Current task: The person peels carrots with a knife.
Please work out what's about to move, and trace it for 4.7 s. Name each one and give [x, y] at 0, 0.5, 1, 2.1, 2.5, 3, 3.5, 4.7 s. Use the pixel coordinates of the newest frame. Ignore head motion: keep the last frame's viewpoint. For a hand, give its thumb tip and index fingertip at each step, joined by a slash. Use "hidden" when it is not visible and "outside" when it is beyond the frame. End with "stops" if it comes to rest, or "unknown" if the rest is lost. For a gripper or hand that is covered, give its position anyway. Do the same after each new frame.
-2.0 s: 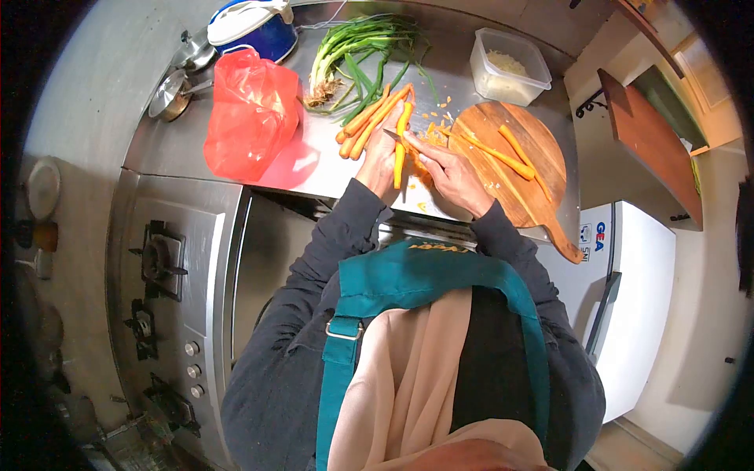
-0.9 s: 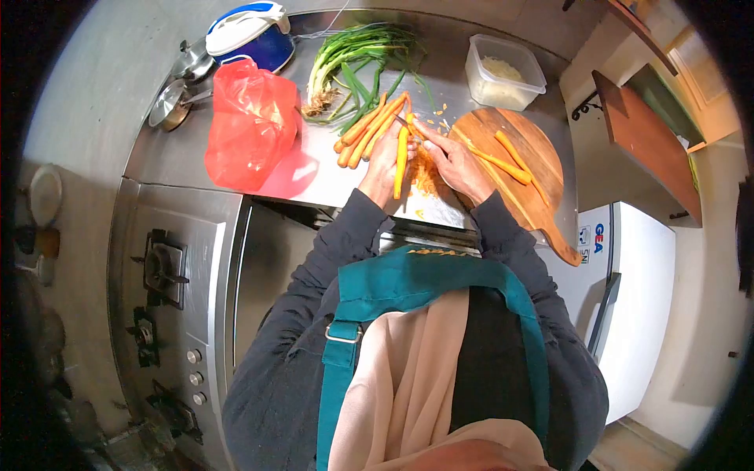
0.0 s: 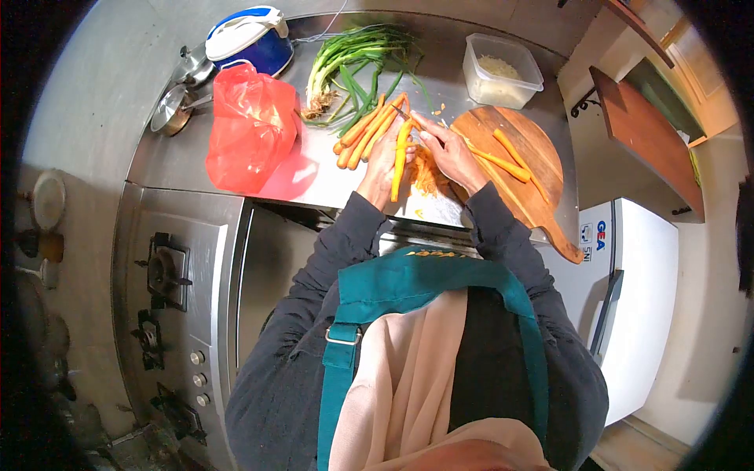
kitchen knife: [416, 124] [412, 138] [406, 147] [413, 137] [421, 133] [413, 138] [424, 148] [445, 183]
left hand: [398, 119]/[407, 129] [399, 129]/[406, 133] [402, 119]/[410, 120] [404, 133]/[414, 137] [403, 135]/[412, 141] [405, 138]/[415, 138] [395, 131]/[406, 132] [412, 148]/[416, 150]
right hand: [424, 135]/[416, 115] [425, 154]/[415, 135] [423, 163]/[411, 142] [425, 155]/[426, 130] [429, 148]/[429, 129] [425, 151]/[421, 138] [431, 156]/[421, 139] [425, 139]/[417, 139]

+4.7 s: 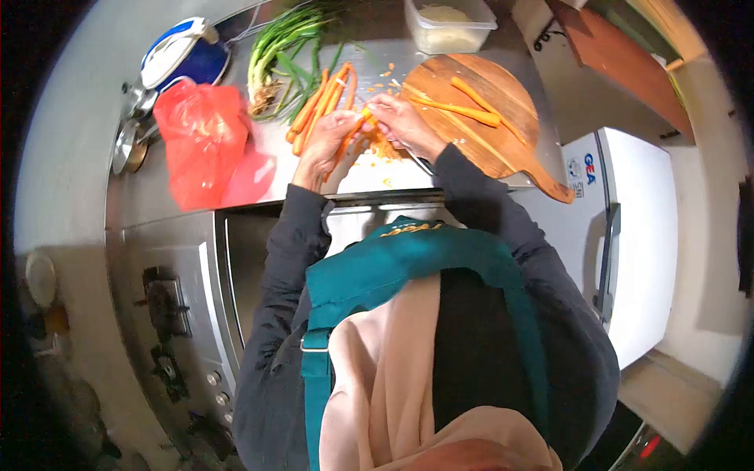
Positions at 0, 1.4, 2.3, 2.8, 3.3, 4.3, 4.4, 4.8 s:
kitchen knife: [403, 146] [494, 82] [448, 97] [474, 92] [500, 120] [400, 89] [393, 95] [397, 118]
short peeled carrot: [357, 126] [489, 91] stops
long tapered carrot: [332, 114] [332, 114] [332, 114] [332, 114] [340, 98] [362, 157] [357, 161] [326, 137]
slender peeled carrot: [459, 111] [459, 111] [459, 111] [460, 89] [477, 97] stops
thin pointed peeled carrot: [485, 105] [485, 105] [485, 105] [475, 89] [488, 98] stops
left hand: [359, 118]/[365, 119] [468, 167]/[475, 137] [390, 137]/[390, 130] [444, 105]/[444, 96] [353, 101]/[344, 103] [374, 131]/[383, 124] [366, 135]/[376, 129] [311, 121]/[317, 110]
right hand: [369, 105]/[362, 107] [491, 94]/[503, 96] [460, 109]/[460, 101] [484, 107]/[489, 99] [497, 113]/[476, 120] [395, 76]/[397, 95] [385, 78]/[388, 98] [384, 127]/[392, 137]

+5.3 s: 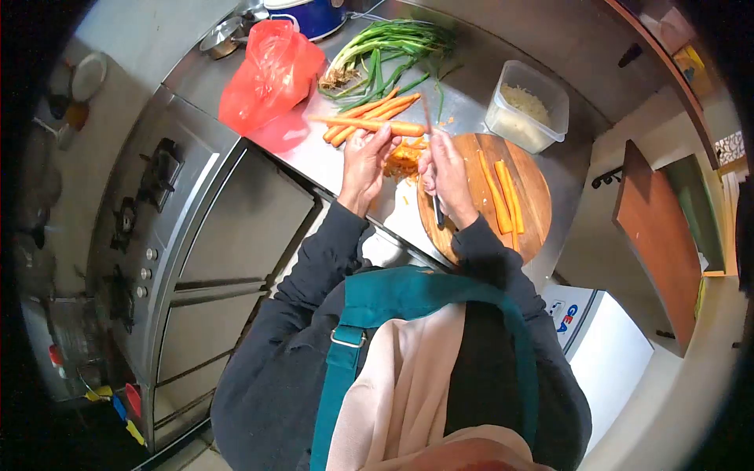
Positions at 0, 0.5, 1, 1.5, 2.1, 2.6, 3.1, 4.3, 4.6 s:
kitchen knife: [432, 153] [427, 146] [416, 154] [410, 144] [404, 134] [388, 167] [418, 154] [417, 126] [398, 114]
long tapered carrot: [375, 126] [370, 135] [373, 145] [358, 162] [354, 166] [376, 173] [387, 178] [383, 168] [373, 155]
left hand: [384, 126]/[386, 120] [394, 140]/[387, 128] [380, 151]/[371, 136] [352, 141]/[368, 139] [347, 142]/[360, 139] [373, 145]/[389, 146] [383, 148]/[396, 152] [385, 140]/[397, 145] [377, 125]/[391, 130]
right hand: [437, 136]/[422, 133] [438, 131]/[426, 142] [424, 132]/[412, 155] [413, 139]/[411, 162] [405, 130]/[413, 133] [403, 180]/[392, 151] [422, 166]/[412, 138] [422, 140]/[433, 113] [403, 126]/[421, 95]

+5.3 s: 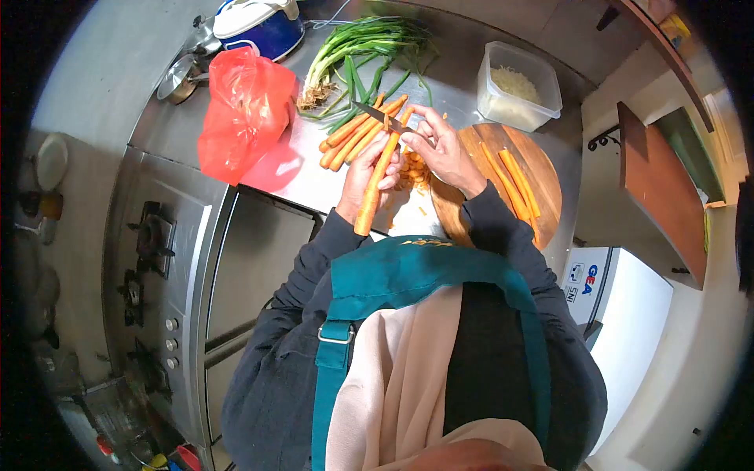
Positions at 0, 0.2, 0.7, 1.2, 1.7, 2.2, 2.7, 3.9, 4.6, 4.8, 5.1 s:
kitchen knife: [396, 125] [403, 116] [415, 107] [390, 152] [403, 134] [400, 138] [396, 141] [400, 132] [404, 165] [410, 146] [404, 164]
long tapered carrot: [382, 168] [380, 170] [384, 172] [376, 162] [385, 170] [383, 172] [384, 175] [386, 189] [389, 177] [399, 183] [398, 185]
left hand: [381, 140]/[391, 142] [381, 141]/[395, 134] [383, 142]/[401, 145] [370, 126]/[383, 132] [382, 136]/[395, 136] [379, 137]/[390, 136] [378, 140]/[391, 134] [384, 151]/[397, 146] [384, 142]/[396, 145] [391, 148]/[405, 146] [390, 153]/[402, 157]
right hand: [407, 136]/[408, 115] [407, 131]/[410, 113] [419, 122]/[418, 114] [406, 171]/[392, 147] [415, 158]/[403, 130] [417, 157]/[407, 131] [414, 160]/[403, 131] [409, 144]/[409, 124] [423, 179]/[414, 153] [428, 165]/[419, 146] [421, 175]/[418, 139]

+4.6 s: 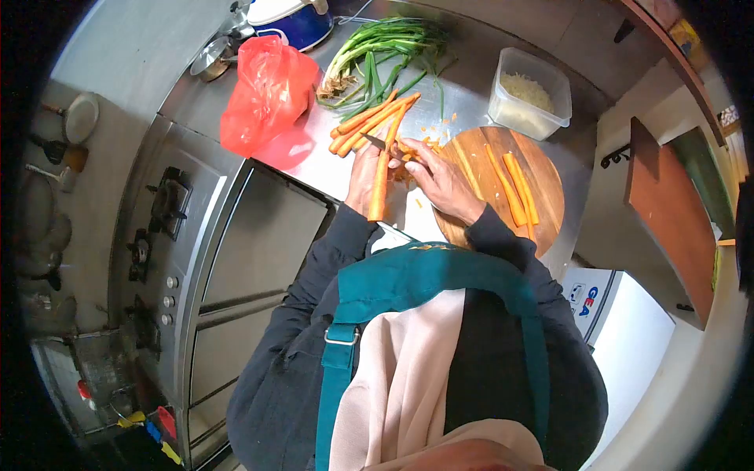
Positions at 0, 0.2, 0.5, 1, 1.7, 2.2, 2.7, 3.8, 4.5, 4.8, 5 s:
kitchen knife: [396, 152] [404, 135] [397, 152] [406, 133] [407, 128] [410, 121] [404, 145] [396, 161] [400, 140] [405, 127] [403, 139]
long tapered carrot: [383, 162] [392, 169] [391, 172] [392, 174] [393, 176] [395, 176] [387, 170] [385, 162] stops
left hand: [380, 129]/[393, 134] [387, 136]/[401, 136] [387, 140]/[398, 146] [393, 143]/[405, 141] [396, 142]/[405, 137] [396, 143]/[406, 134] [383, 137]/[395, 131] [378, 126]/[391, 133] stops
right hand: [412, 166]/[407, 142] [419, 154]/[413, 135] [411, 163]/[413, 130] [421, 146]/[424, 115] [418, 142]/[420, 119] [421, 134]/[419, 124] [419, 156]/[405, 131] [421, 175]/[404, 153] [417, 154]/[402, 128] [423, 142]/[410, 117] [421, 154]/[406, 129]

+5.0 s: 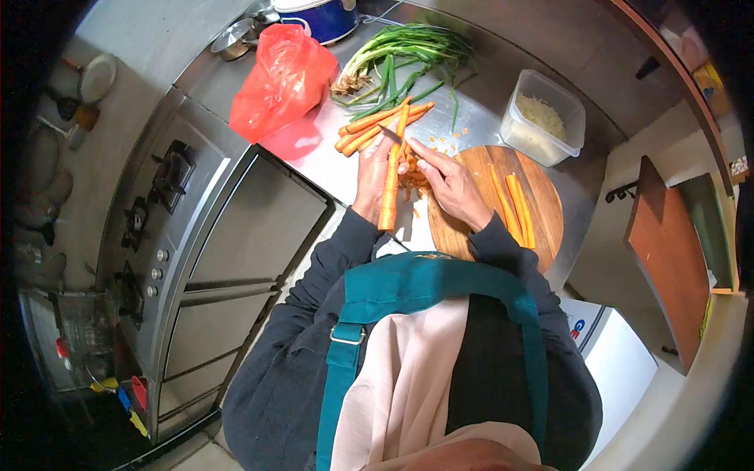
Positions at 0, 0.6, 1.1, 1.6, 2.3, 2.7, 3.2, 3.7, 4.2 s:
kitchen knife: [408, 147] [404, 142] [408, 118] [416, 113] [397, 156] [395, 156] [396, 147] [397, 141] [402, 132]
left hand: [390, 131]/[401, 132] [390, 134]/[400, 127] [403, 139]/[407, 128] [407, 142]/[412, 129] [386, 130]/[393, 137] [394, 133]/[402, 136] stops
right hand: [424, 164]/[412, 137] [417, 157]/[421, 124] [421, 135]/[420, 116] [422, 128]/[421, 119] [414, 172]/[415, 157] [413, 172]/[417, 165] [412, 161]/[418, 158] [411, 155]/[418, 149] [414, 146]/[417, 122]

